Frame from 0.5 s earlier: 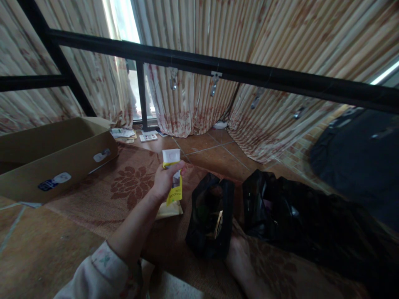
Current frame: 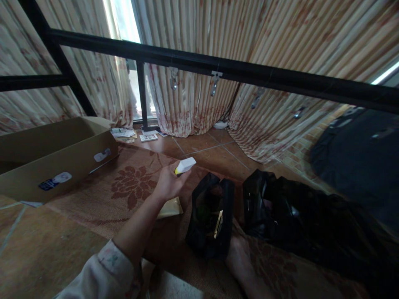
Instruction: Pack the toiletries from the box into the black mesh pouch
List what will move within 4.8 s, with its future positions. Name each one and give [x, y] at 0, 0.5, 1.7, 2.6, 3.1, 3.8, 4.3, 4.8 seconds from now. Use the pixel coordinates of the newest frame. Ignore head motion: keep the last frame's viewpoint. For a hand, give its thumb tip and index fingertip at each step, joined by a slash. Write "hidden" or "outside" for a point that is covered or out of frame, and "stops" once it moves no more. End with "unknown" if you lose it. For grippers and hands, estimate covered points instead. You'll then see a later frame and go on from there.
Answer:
yellow and white packet: [182, 169] [182, 168] [189, 158] [186, 158] [183, 154] [180, 156] [184, 157] [185, 156]
left hand: [192, 174]/[191, 167] [182, 179]/[181, 175] [194, 173]/[192, 168] [196, 174]/[193, 169] [193, 172]/[192, 165] [171, 152]/[193, 157] [175, 154]/[196, 159] [176, 154]/[195, 159]

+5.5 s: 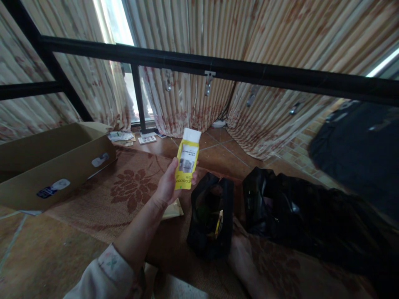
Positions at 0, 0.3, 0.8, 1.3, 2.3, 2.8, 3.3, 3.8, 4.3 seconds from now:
yellow and white packet: [188, 159] [188, 160] [190, 163] [195, 168] [210, 192] [214, 195] [212, 198] [209, 205] [209, 205]
left hand: [177, 157]/[197, 163] [178, 158]/[197, 163] [178, 161]/[198, 163] [189, 170]/[202, 168] [212, 198]/[216, 184] [218, 203]/[214, 197] [213, 198]/[216, 187] [194, 183]/[197, 178] [168, 221]/[174, 207]

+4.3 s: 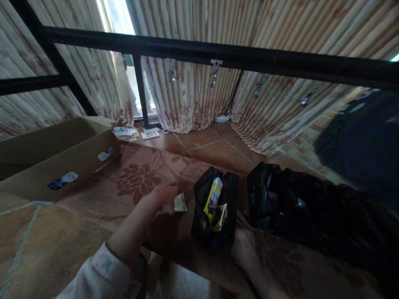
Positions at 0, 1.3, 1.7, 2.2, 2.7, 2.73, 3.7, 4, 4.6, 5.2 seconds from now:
cream tube with white cap: [176, 203] [190, 175] [190, 174] [189, 173] [187, 173] [187, 173] [187, 184] [187, 184] [185, 184] [185, 181]
left hand: [172, 214]/[178, 200] [192, 165]/[194, 160] [193, 164]/[195, 160] [193, 163]/[194, 160] [195, 161]/[193, 161] [195, 162]/[193, 161] [198, 175]/[196, 177] [198, 172]/[197, 179] [194, 173]/[189, 179] [187, 170]/[188, 175]

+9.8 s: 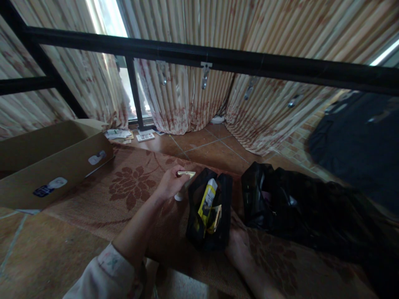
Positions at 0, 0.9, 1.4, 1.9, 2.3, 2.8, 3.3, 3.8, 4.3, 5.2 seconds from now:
cream tube with white cap: [184, 180] [180, 179] [181, 177] [186, 179] [187, 180] [187, 180] [188, 179] [188, 166] [185, 162] [181, 172]
left hand: [188, 177]/[187, 177] [191, 173]/[188, 182] [191, 175]/[193, 176] [190, 187]/[191, 186] [190, 193]/[193, 190] [190, 193]/[193, 189] [189, 192]/[191, 188] [189, 177]/[188, 175] [186, 170]/[184, 165] [181, 159]/[180, 159]

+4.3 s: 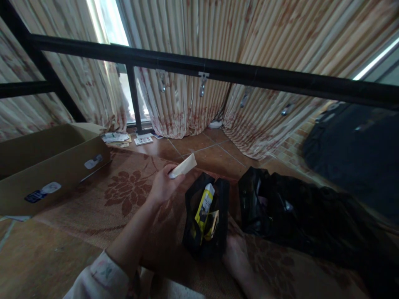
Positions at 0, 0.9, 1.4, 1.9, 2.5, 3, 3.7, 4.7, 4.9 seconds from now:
cream tube with white cap: [183, 167] [179, 177] [177, 181] stops
left hand: [184, 175]/[182, 169] [179, 164]/[178, 164] [178, 163]/[180, 167] [181, 165]/[181, 166] [181, 165]/[180, 166] [180, 164]/[180, 168] [179, 162]/[181, 173] [177, 162]/[185, 170] [177, 166]/[186, 169]

